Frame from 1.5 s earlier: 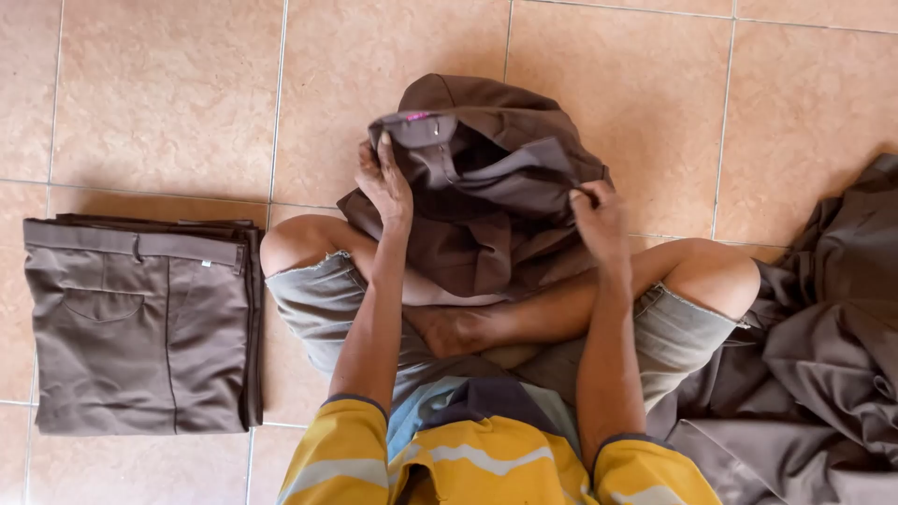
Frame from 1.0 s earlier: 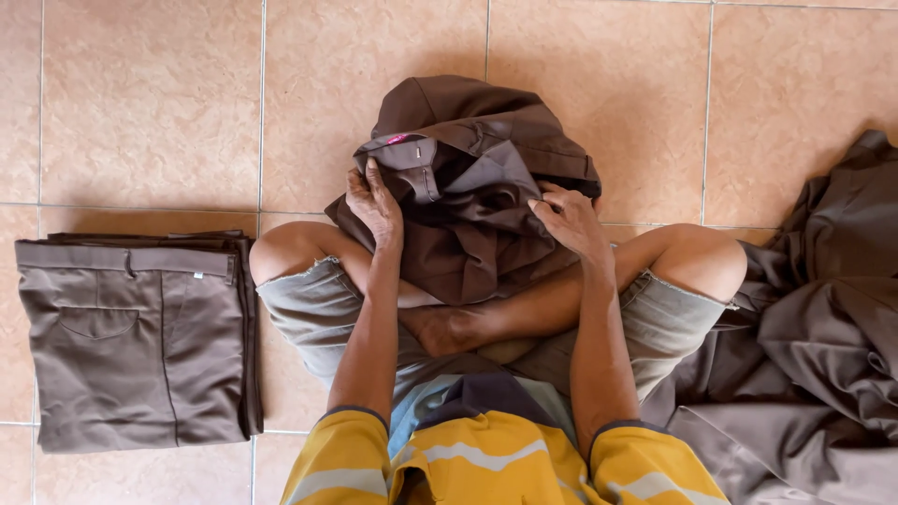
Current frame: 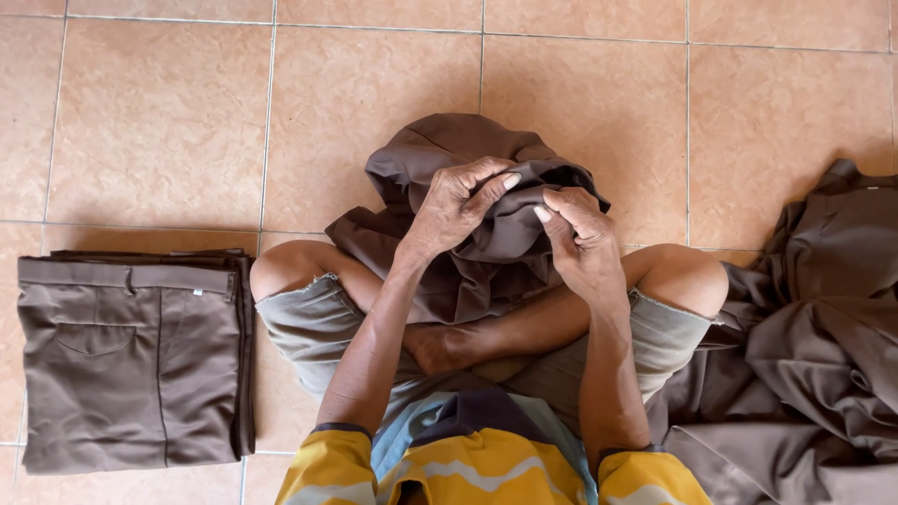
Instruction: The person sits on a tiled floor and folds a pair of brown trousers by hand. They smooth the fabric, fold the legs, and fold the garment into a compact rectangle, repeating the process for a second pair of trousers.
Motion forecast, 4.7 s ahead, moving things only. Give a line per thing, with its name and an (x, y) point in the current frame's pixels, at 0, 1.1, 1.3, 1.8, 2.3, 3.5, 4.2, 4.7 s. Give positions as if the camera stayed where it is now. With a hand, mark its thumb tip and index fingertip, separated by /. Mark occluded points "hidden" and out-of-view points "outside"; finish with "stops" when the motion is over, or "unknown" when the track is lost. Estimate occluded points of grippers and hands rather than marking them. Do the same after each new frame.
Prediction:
brown trousers: (477, 224) (446, 126) (456, 120) (454, 126) (464, 137) (481, 154) (493, 141) (495, 135)
left hand: (518, 175)/(529, 168) (288, 171)/(282, 180) (303, 180)/(295, 189) (277, 190)/(267, 195) (266, 195)/(259, 202) (280, 188)/(269, 194) (294, 181)/(243, 200) (474, 171)/(482, 155)
right hand: (542, 208)/(534, 199) (574, 169)/(578, 151) (486, 209)/(501, 161) (534, 161)/(530, 146) (629, 176)/(628, 178) (515, 227)/(519, 212) (536, 177)/(535, 179) (527, 180)/(518, 177)

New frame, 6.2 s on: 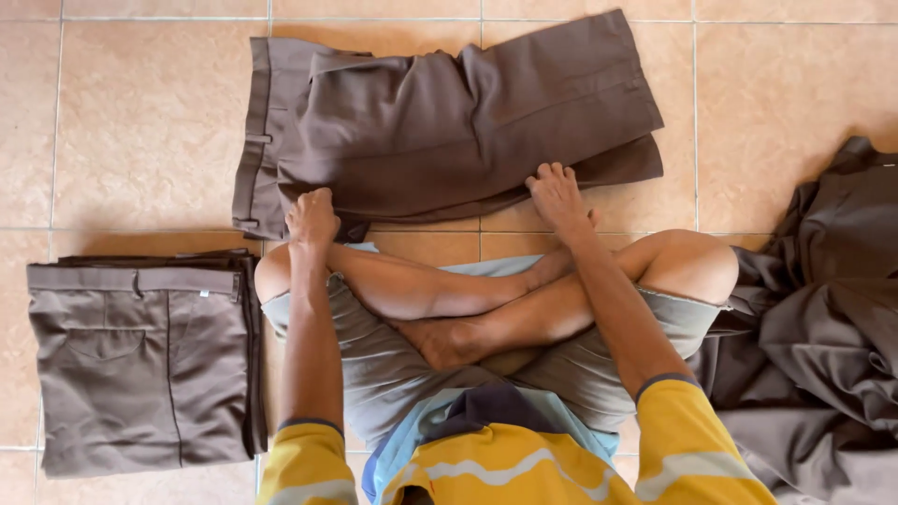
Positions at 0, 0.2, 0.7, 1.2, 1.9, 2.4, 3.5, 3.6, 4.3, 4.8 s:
brown trousers: (442, 133) (439, 133) (402, 117) (405, 116) (401, 126) (398, 135) (395, 136) (394, 136) (395, 132) (382, 133)
left hand: (322, 214)/(327, 209) (392, 195)/(381, 183) (357, 199)/(350, 167) (380, 181)/(385, 182) (372, 188)/(371, 179) (397, 191)/(377, 169) (405, 209)/(364, 163) stops
right hand: (539, 191)/(532, 189) (545, 200)/(528, 174) (553, 176)/(560, 153) (587, 149)/(583, 146) (591, 162)/(592, 173) (597, 179)/(624, 177) (615, 169)/(616, 166) (622, 162)/(621, 158) (616, 165)/(615, 169) (568, 152)/(582, 158)

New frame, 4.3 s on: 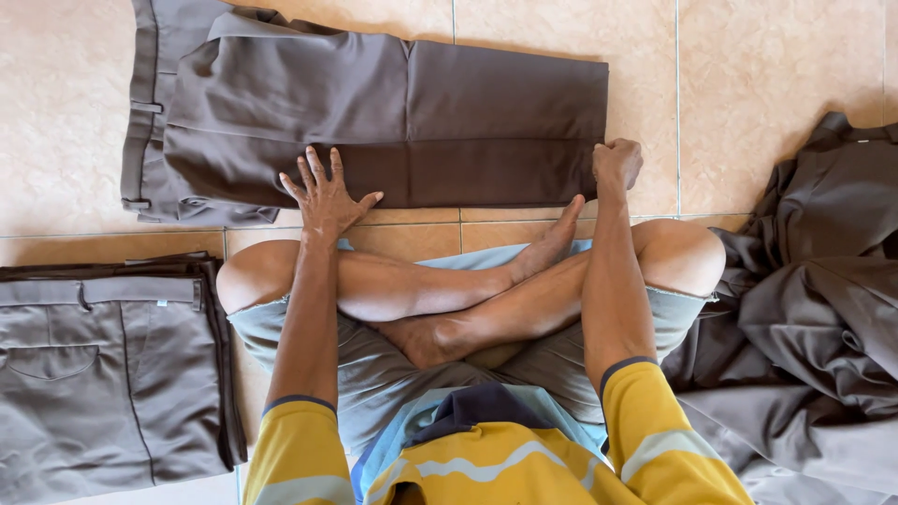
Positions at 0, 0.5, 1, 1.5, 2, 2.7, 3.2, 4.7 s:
brown trousers: (365, 119) (351, 121) (384, 121) (340, 120) (373, 121) (386, 120) stops
left hand: (381, 198)/(334, 151) (382, 197)/(337, 152) (394, 200)/(374, 166) (386, 195)/(373, 166) (382, 193)/(371, 167) (388, 198)/(378, 175) (411, 174)/(400, 167) (406, 174)/(400, 177)
right hand: (599, 149)/(598, 153) (551, 138)/(565, 143) (573, 143)/(609, 131) (497, 142)/(490, 124) (591, 126)/(617, 125) (484, 153)/(486, 142) (583, 127)/(600, 131) (575, 135)/(594, 139)

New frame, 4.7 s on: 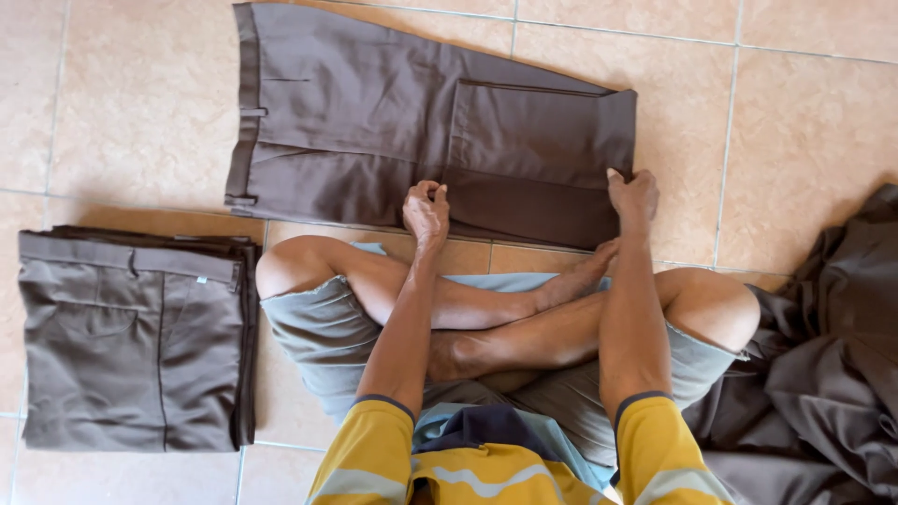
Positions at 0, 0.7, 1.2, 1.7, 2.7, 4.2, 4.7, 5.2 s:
brown trousers: (428, 133) (442, 159) (393, 131) (413, 131) (457, 150) (452, 154) (463, 97) (469, 129)
left hand: (442, 188)/(437, 190) (463, 216)/(458, 207) (459, 215)/(465, 211) (470, 212)/(479, 207) (361, 187)/(359, 194) (415, 164)/(417, 150) (507, 181)/(519, 182) (471, 240)/(461, 216)
right hand: (613, 171)/(632, 177) (655, 170)/(667, 182) (386, 80)/(391, 68) (500, 174)/(514, 174) (535, 182)/(554, 194) (521, 120)/(491, 102) (614, 104)/(552, 79) (503, 209)/(523, 204)

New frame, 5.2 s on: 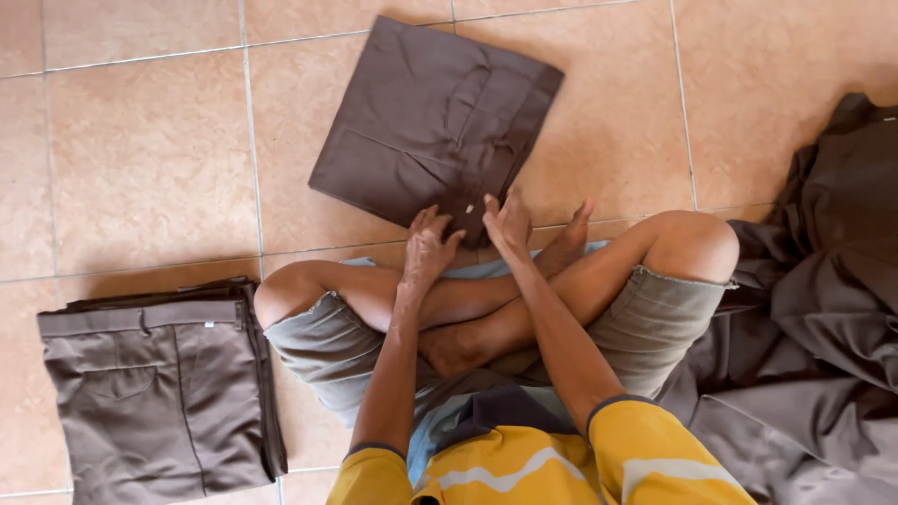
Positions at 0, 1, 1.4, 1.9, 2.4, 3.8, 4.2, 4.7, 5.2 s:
brown trousers: (439, 129) (458, 117) (476, 131) (473, 128) (470, 130) (420, 149) (415, 144) stops
left hand: (463, 233)/(449, 212) (385, 204)/(365, 202) (437, 223)/(429, 230) (422, 202)/(421, 214) (357, 145)/(354, 152) (371, 196)/(336, 183) (426, 195)/(374, 170) (424, 182)/(367, 163) (405, 176)/(346, 165)
right hand: (488, 198)/(506, 190) (503, 191)/(524, 164) (500, 193)/(514, 164) (475, 246)/(462, 222) (486, 257)/(463, 233) (495, 208)/(496, 205) (508, 162)/(523, 161) (482, 153)/(501, 119) (482, 158)/(501, 127)

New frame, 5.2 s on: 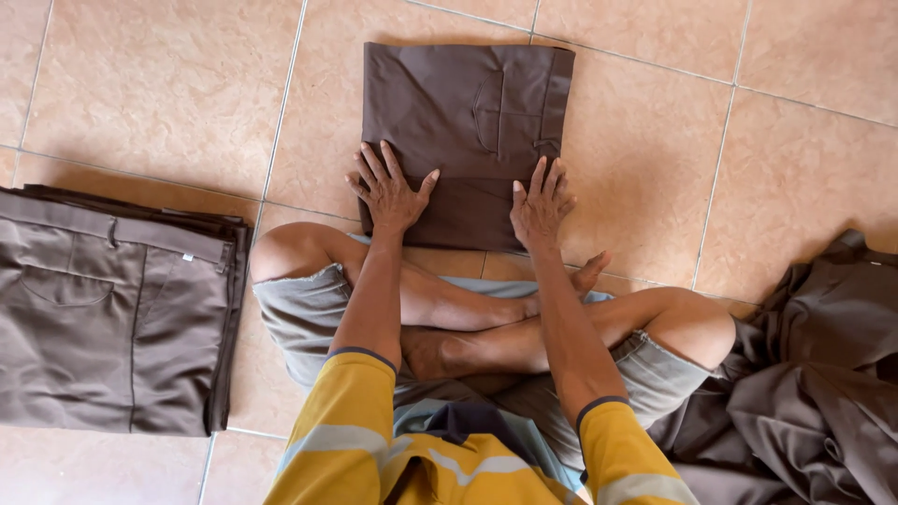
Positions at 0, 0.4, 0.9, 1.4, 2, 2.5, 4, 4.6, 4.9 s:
brown trousers: (466, 143) (470, 155) (483, 157) (483, 154) (482, 153) (485, 150) (481, 156) stops
left hand: (439, 175)/(383, 144) (384, 207)/(362, 190) (445, 206)/(387, 161) (440, 186)/(387, 145) (437, 185)/(395, 147) (407, 169)/(374, 154) (405, 177)/(374, 170) (416, 171)/(374, 172) (417, 176)/(376, 164)
right hand: (519, 182)/(546, 159) (545, 199)/(563, 201) (518, 198)/(558, 177) (539, 187)/(579, 179) (542, 184)/(571, 195) (544, 180)/(571, 199) (549, 190)/(576, 202) (543, 184)/(580, 198) (537, 185)/(579, 199)

